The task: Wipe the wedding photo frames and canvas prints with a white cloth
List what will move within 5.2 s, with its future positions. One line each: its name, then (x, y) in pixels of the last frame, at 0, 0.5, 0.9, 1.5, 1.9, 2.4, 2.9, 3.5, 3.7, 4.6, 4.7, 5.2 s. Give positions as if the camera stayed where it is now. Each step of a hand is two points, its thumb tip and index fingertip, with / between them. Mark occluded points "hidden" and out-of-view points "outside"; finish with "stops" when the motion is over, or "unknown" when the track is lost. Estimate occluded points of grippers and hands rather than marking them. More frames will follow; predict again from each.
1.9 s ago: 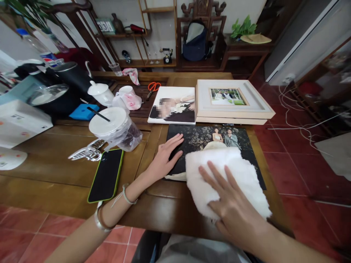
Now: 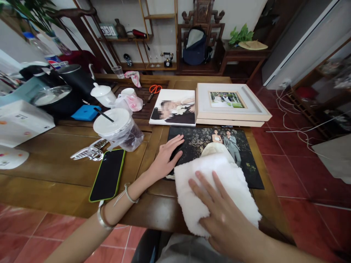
white cloth: (215, 191) (222, 149) (213, 146) (224, 157) (197, 133) (246, 141) (256, 137) (241, 162) (236, 180) (239, 183) (234, 197) (226, 143)
left hand: (182, 151)/(188, 141) (181, 152)/(187, 141) (178, 147)/(184, 136) (183, 150)/(182, 152) (185, 155)/(186, 146) (185, 154)/(188, 146) (185, 154)/(188, 147) (186, 154)/(188, 146) (186, 155)/(188, 146) (185, 154)/(188, 142) stops
right hand: (205, 225)/(201, 223) (218, 164)/(215, 167) (206, 166)/(200, 164) (238, 167)/(235, 175) (196, 143)/(183, 143) (254, 156)/(250, 158) (260, 164)/(261, 174) (245, 187)/(237, 189) (252, 210)/(241, 213) (248, 217)/(236, 215) (246, 233)/(234, 232) (211, 151)/(216, 154)

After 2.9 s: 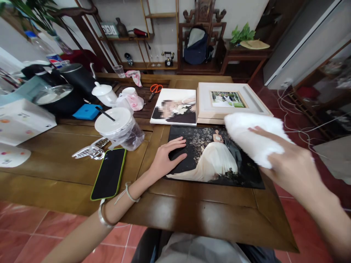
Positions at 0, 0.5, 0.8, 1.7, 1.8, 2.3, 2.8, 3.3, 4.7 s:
white cloth: (258, 137) (242, 162) (238, 179) (241, 183) (235, 196) (227, 143) (222, 180) (221, 144) (214, 150)
left hand: (186, 154)/(189, 147) (187, 154)/(189, 146) (187, 154)/(189, 145) (186, 154)/(189, 142) (186, 154)/(189, 142) (186, 154)/(189, 142) (186, 154)/(189, 142) (186, 153)/(188, 142) (179, 146)/(185, 138)
right hand: (262, 164)/(263, 174) (247, 187)/(239, 189) (253, 210)/(243, 213) (249, 217)/(237, 215) (247, 233)/(235, 231) (212, 151)/(217, 153) (213, 213)/(205, 207) (210, 153)/(214, 157) (207, 168)/(196, 163)

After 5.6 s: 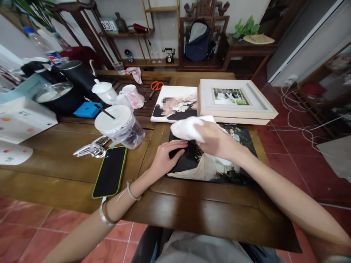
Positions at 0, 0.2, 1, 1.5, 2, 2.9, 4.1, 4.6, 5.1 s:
white cloth: (197, 133) (210, 134) (233, 146) (249, 154) (248, 153) (233, 194) (228, 139) (226, 142) (222, 172)
left hand: (185, 149)/(190, 147) (185, 149)/(190, 147) (184, 149)/(188, 139) stops

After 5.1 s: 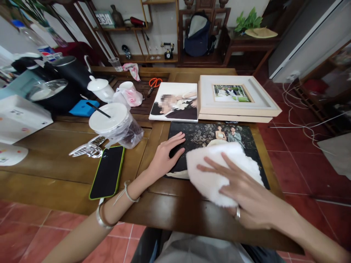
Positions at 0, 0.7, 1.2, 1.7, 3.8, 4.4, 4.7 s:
white cloth: (223, 172) (219, 147) (222, 170) (218, 139) hidden (251, 156) (246, 152)
right hand: (228, 202)/(218, 201) (212, 164)/(206, 163) (220, 193)/(214, 193) (206, 150)/(202, 149) unknown

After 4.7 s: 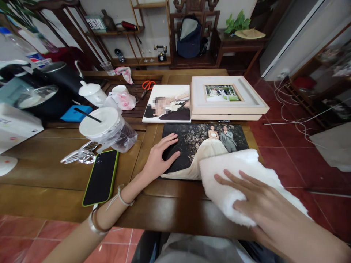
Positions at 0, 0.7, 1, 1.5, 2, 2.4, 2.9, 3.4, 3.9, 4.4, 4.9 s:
white cloth: (236, 149) (225, 140) (227, 189) (218, 137) (217, 178) (218, 165) (210, 137) (219, 188) (219, 142) (197, 175) (230, 162)

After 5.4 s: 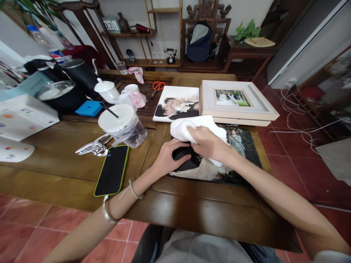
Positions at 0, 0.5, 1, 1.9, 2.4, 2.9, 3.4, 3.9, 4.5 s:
white cloth: (200, 134) (255, 145) (251, 133) (251, 193) (242, 140) (239, 169) (234, 169) (228, 137) (229, 194)
right hand: (199, 142)/(190, 140) (262, 155)/(261, 159) (256, 154)/(256, 162) (272, 231)/(250, 224) (228, 152)/(237, 153) (245, 197)/(229, 196) (242, 196)/(232, 198) (218, 151)/(215, 151) (233, 232)/(219, 225)

